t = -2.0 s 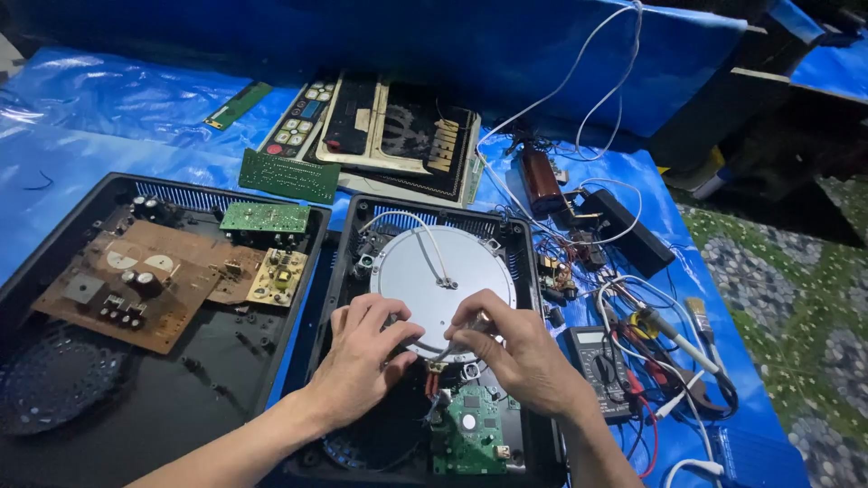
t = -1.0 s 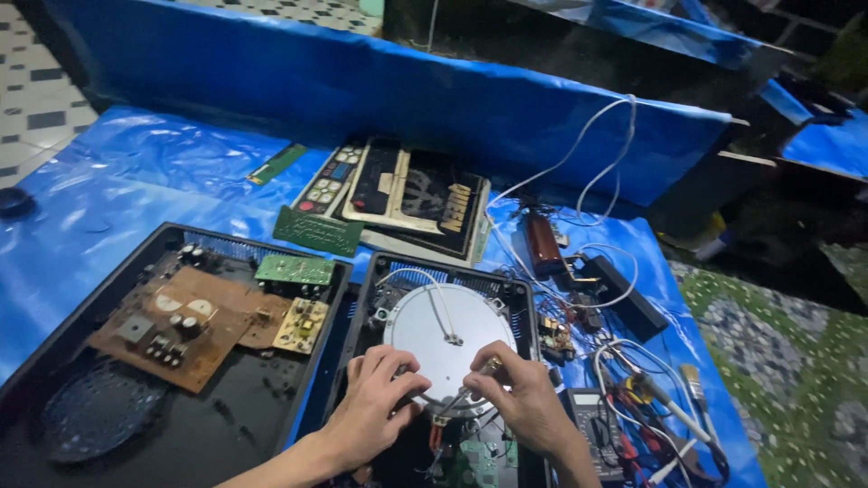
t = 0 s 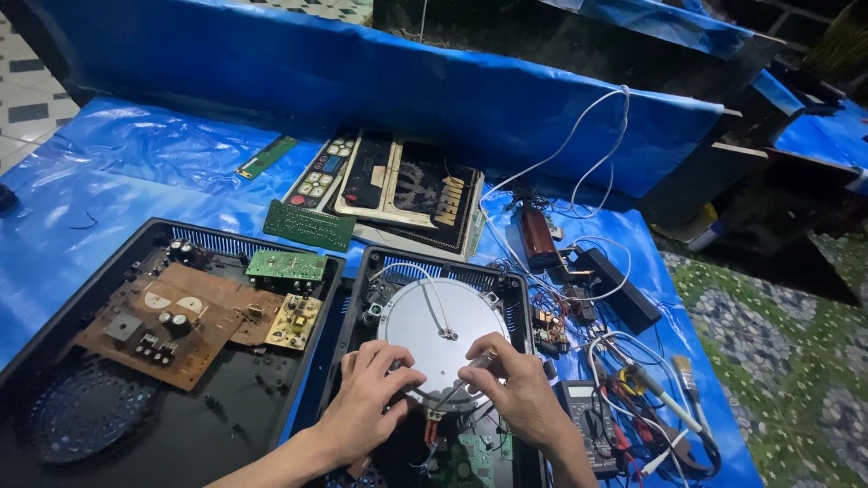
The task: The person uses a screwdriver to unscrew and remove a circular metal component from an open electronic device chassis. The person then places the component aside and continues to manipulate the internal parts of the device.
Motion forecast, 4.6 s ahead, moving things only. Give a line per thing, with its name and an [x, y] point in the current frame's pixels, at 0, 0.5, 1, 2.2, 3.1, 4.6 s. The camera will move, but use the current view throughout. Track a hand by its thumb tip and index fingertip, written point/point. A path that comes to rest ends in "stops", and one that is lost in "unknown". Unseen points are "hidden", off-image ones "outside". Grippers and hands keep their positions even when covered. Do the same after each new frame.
metal screwdriver: [468, 374] [468, 379] [470, 374] [531, 286] [528, 288] [522, 288]
left hand: [405, 405]/[420, 385] [379, 354]/[387, 329] [377, 340]/[382, 318] [378, 348]/[383, 312] stops
right hand: [461, 374]/[469, 363] [467, 373]/[469, 363] [465, 369]/[470, 361] [539, 280]/[537, 277] [533, 281]/[532, 278] [522, 278]/[525, 277]

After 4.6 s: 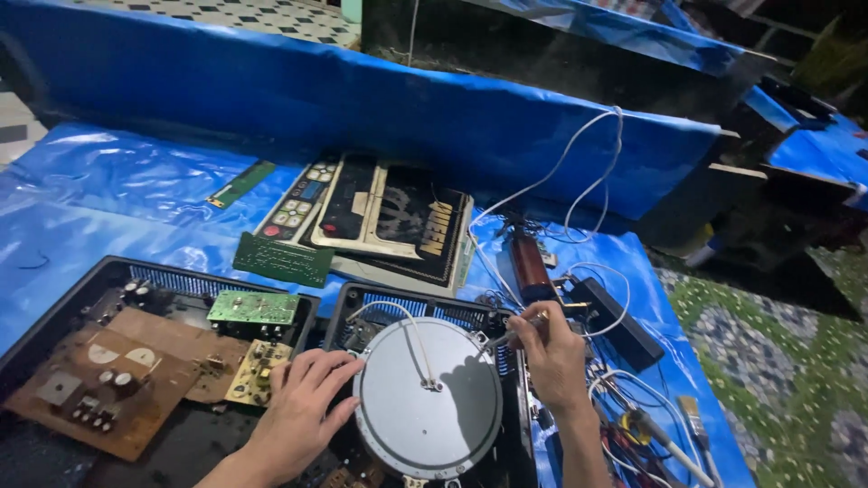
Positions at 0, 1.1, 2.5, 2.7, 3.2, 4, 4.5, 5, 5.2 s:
right hand: [513, 322]/[516, 320] [510, 324]/[515, 322] [511, 322]/[515, 322] [511, 322]/[516, 322] [515, 319]/[516, 321] [529, 309]/[516, 313] [524, 310]/[514, 314] [513, 318]/[511, 314] [517, 319]/[516, 325]

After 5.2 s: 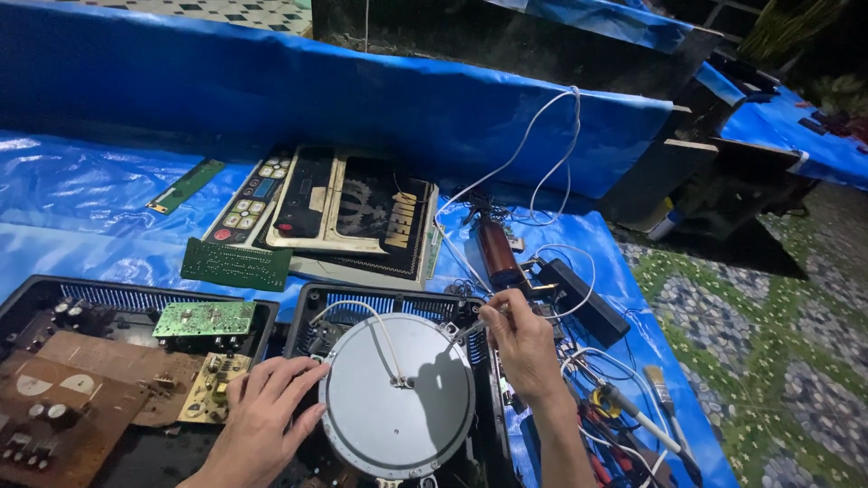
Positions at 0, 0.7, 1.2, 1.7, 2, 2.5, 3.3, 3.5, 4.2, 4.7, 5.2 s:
right hand: [483, 310]/[482, 316] [472, 313]/[474, 308] [470, 311]/[473, 310] [487, 311]/[489, 309] [487, 309]/[489, 311] [487, 307]/[491, 311] [479, 313]/[480, 312] [480, 312]/[479, 311] [478, 315]/[476, 299] [479, 316]/[477, 305] [477, 318]/[477, 310]

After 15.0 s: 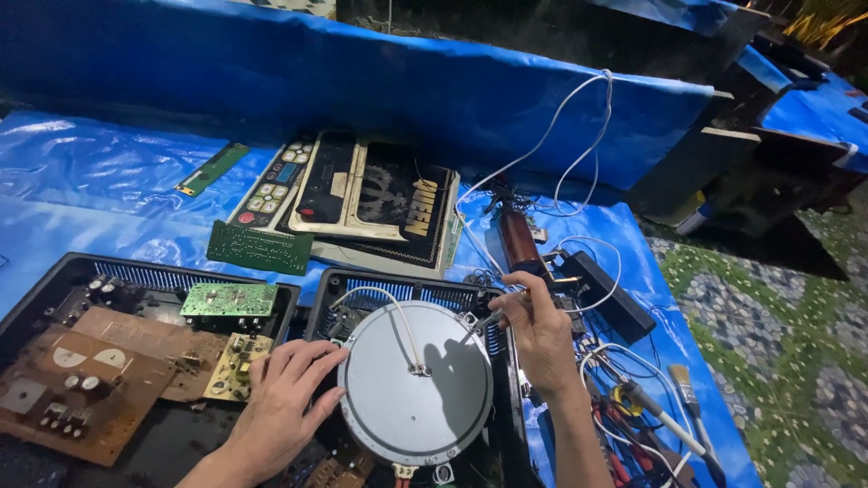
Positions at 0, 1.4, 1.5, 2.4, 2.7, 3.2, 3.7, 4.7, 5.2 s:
metal screwdriver: [498, 313] [502, 313] [500, 313] [504, 343] [486, 422] [501, 442] [499, 443] [487, 434] [492, 436]
left hand: [341, 393]/[342, 351] [340, 393]/[343, 349] [340, 392]/[343, 349] [344, 385]/[342, 352] [340, 392]/[339, 357] [356, 475]/[357, 399] stops
right hand: [503, 300]/[502, 278] [511, 296]/[508, 296] [507, 297]/[505, 295] [523, 315]/[517, 312] [517, 385]/[502, 387] [517, 414]/[508, 413] [513, 416]/[505, 412] [467, 431]/[461, 407] [482, 434]/[468, 441]

